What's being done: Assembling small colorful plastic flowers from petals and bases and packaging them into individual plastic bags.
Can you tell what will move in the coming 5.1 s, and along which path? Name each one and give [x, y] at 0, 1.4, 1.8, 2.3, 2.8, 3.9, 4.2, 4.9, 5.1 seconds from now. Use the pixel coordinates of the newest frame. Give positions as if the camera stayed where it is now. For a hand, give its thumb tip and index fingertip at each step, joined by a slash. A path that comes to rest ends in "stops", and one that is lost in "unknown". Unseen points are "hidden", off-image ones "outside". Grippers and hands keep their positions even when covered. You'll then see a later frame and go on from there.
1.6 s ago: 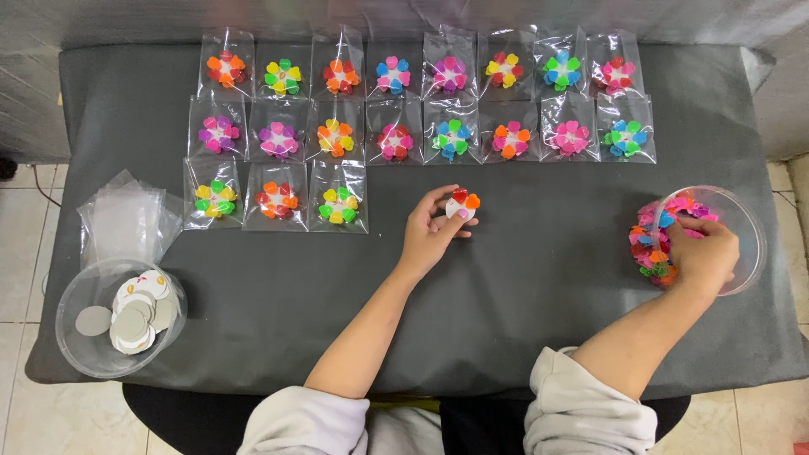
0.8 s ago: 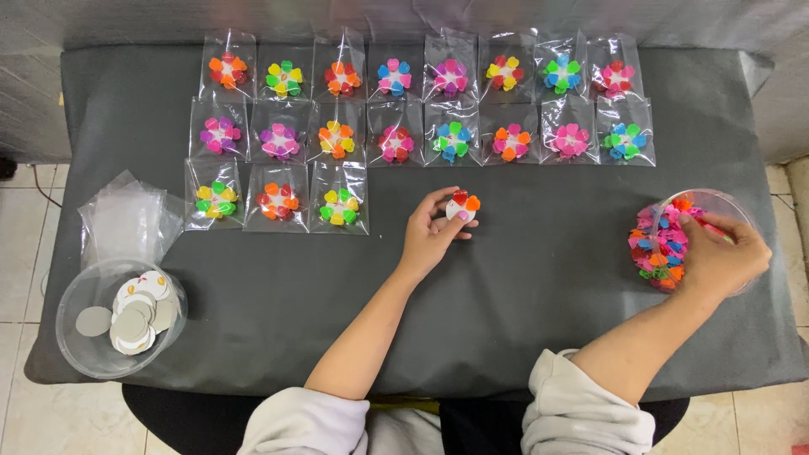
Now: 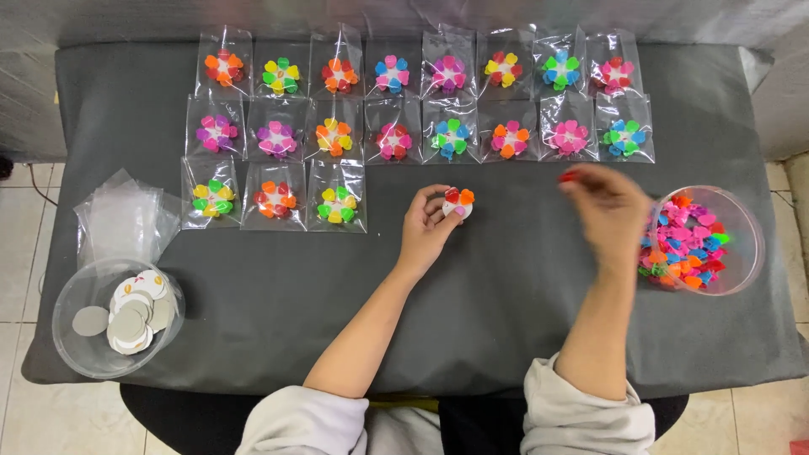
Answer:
white round flower base with red and orange petals: [458, 206] [463, 208] [469, 211] [470, 216] [470, 218] [458, 197] [457, 196] stops
red plastic petal: [568, 177] [481, 209] [484, 217] [485, 224] [485, 225] [467, 187] [466, 185] [457, 183] [456, 183]
left hand: [464, 210]/[450, 188] [471, 214]/[454, 193] [474, 216]/[462, 191] [476, 222]/[467, 193] [477, 224]/[469, 195] [448, 202]/[436, 191] [450, 204]/[442, 178] stops
right hand: [557, 182]/[572, 169] [475, 217]/[480, 200] [476, 206]/[479, 192] [478, 215]/[480, 200] [478, 217]/[480, 202] [750, 233]/[744, 203] [773, 252]/[781, 229] [731, 265]/[723, 249] [740, 248]/[760, 238]

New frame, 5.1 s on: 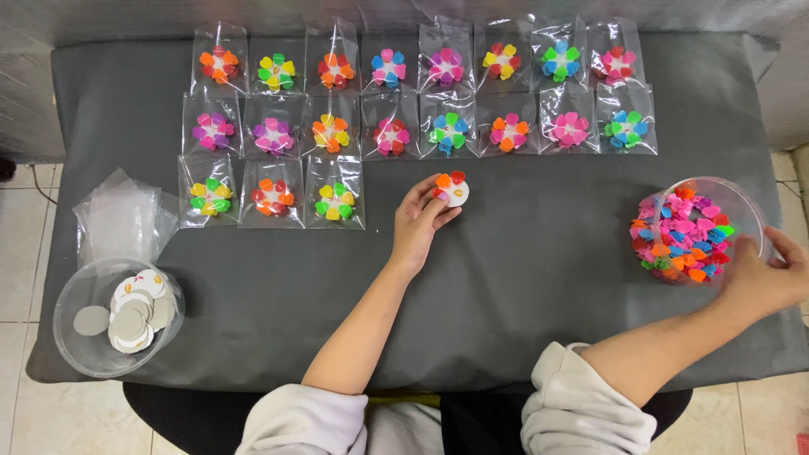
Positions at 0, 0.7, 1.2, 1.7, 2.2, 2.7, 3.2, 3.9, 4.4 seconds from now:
red plastic petal: [458, 177] [456, 178] [453, 178] [453, 178] [454, 178] [455, 178] [455, 178] [466, 179] [473, 184]
orange plastic petal: hidden hidden hidden hidden hidden hidden [694, 220] [495, 185] [487, 192]
right hand: [748, 240]/[769, 228] [658, 240]/[690, 224] [646, 252]/[665, 238] [673, 236]/[693, 224] [645, 248]/[658, 235] [673, 232]/[682, 222] [687, 216]/[708, 210] [499, 189]/[505, 186] [482, 199]/[488, 181]

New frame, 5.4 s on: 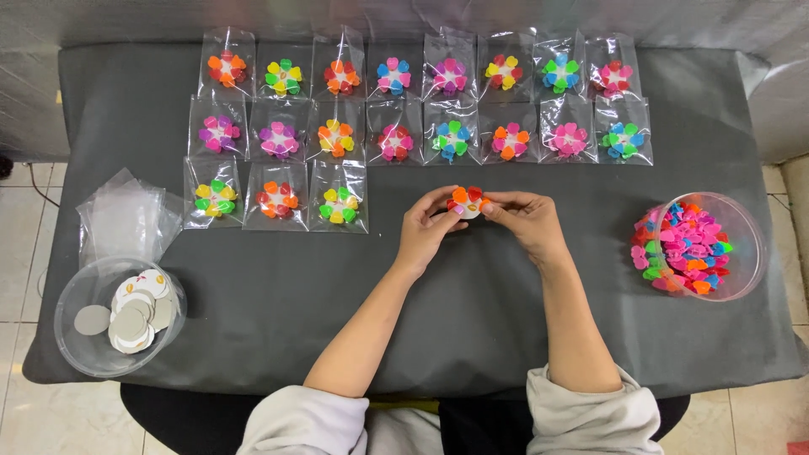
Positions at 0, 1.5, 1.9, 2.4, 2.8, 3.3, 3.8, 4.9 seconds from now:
red plastic petal: hidden hidden hidden hidden hidden hidden [705, 200] [488, 206]
right hand: [479, 207]/[486, 194] [477, 210]/[483, 194] [480, 209]/[488, 190] [480, 214]/[494, 180] [695, 210]/[692, 197] [662, 236]/[668, 225] [707, 211]/[705, 202] [492, 207]/[506, 184]

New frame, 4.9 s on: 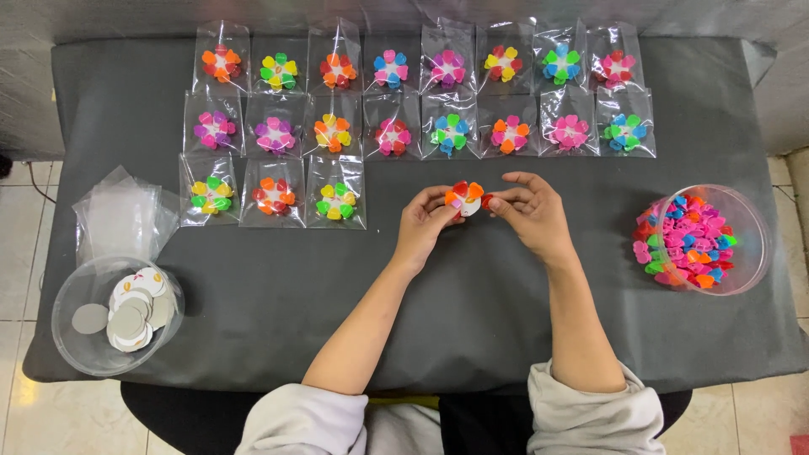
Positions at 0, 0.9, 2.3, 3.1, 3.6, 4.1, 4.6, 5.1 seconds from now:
white round flower base with red and orange petals: [465, 200] [471, 199] [462, 192] [463, 191] [465, 180] [458, 194] [455, 184] [452, 184]
red plastic petal: [487, 201] [486, 201] [478, 193] [478, 195] [481, 182] [473, 194] [470, 184] [467, 186]
left hand: [461, 202]/[454, 188] [466, 205]/[459, 188] [457, 197]/[450, 183] [454, 199]/[452, 188] [458, 188]/[453, 176] [451, 200]/[446, 188] [445, 190]/[441, 179] [443, 191]/[440, 180]
right hand: [490, 201]/[504, 178] [489, 202]/[500, 175] [477, 202]/[486, 173] [490, 195]/[497, 170] [727, 163]/[731, 166] [631, 225]/[644, 222] [679, 222]/[683, 208] [639, 214]/[647, 205]

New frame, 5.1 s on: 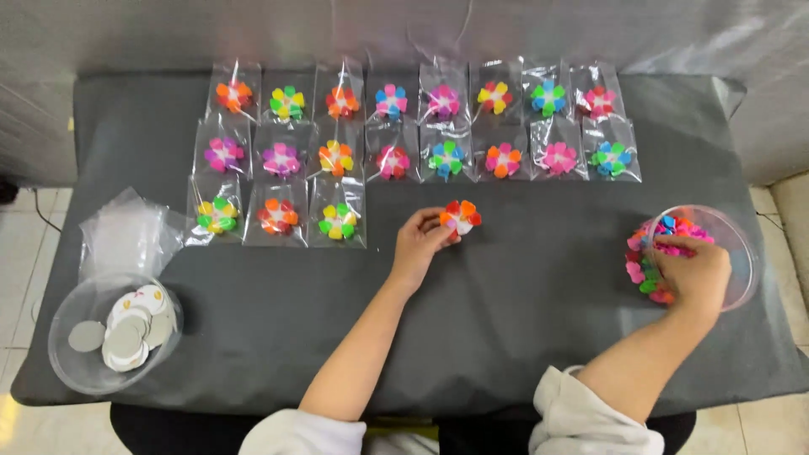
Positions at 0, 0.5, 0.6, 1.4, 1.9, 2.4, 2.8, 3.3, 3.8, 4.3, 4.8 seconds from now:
white round flower base with red and orange petals: [460, 219] [463, 219] [464, 222] [460, 213] [469, 216] [476, 222] [475, 222] [486, 214] [492, 213] [493, 235] [502, 229]
orange plastic petal: hidden [701, 230] [697, 218] [507, 219] [493, 228] [490, 233] [488, 233] hidden hidden hidden hidden
left hand: [451, 225]/[448, 214] [454, 228]/[452, 214] [455, 231]/[453, 217] [456, 220]/[448, 208] [464, 224]/[456, 210] [469, 230]/[460, 212] [468, 232]/[460, 215] [464, 236]/[443, 199] [169, 307]/[179, 287] [114, 241]/[73, 268] [130, 300]/[126, 293]
right hand: [650, 249]/[657, 240] [704, 235]/[707, 235] [706, 229]/[700, 212] [501, 227]/[504, 209] [492, 232]/[504, 203] [487, 237]/[500, 201] [486, 240]/[500, 199] [496, 226]/[506, 195] [505, 221]/[506, 204] [506, 224]/[504, 206] [520, 221]/[510, 209]

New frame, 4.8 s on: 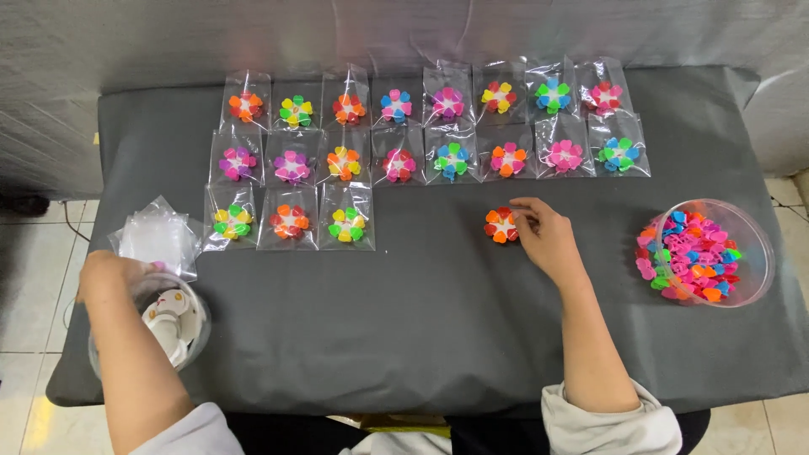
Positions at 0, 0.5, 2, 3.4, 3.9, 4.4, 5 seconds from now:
small clear plastic bag: [149, 244] [72, 234] [487, 261] [489, 262] [485, 262] [473, 243] [471, 245]
left hand: [161, 300]/[157, 294] [66, 252]/[67, 251] [460, 262]/[461, 257] [460, 262]/[462, 258] [457, 259]/[459, 255] [448, 247]/[452, 242] [446, 246]/[447, 236]

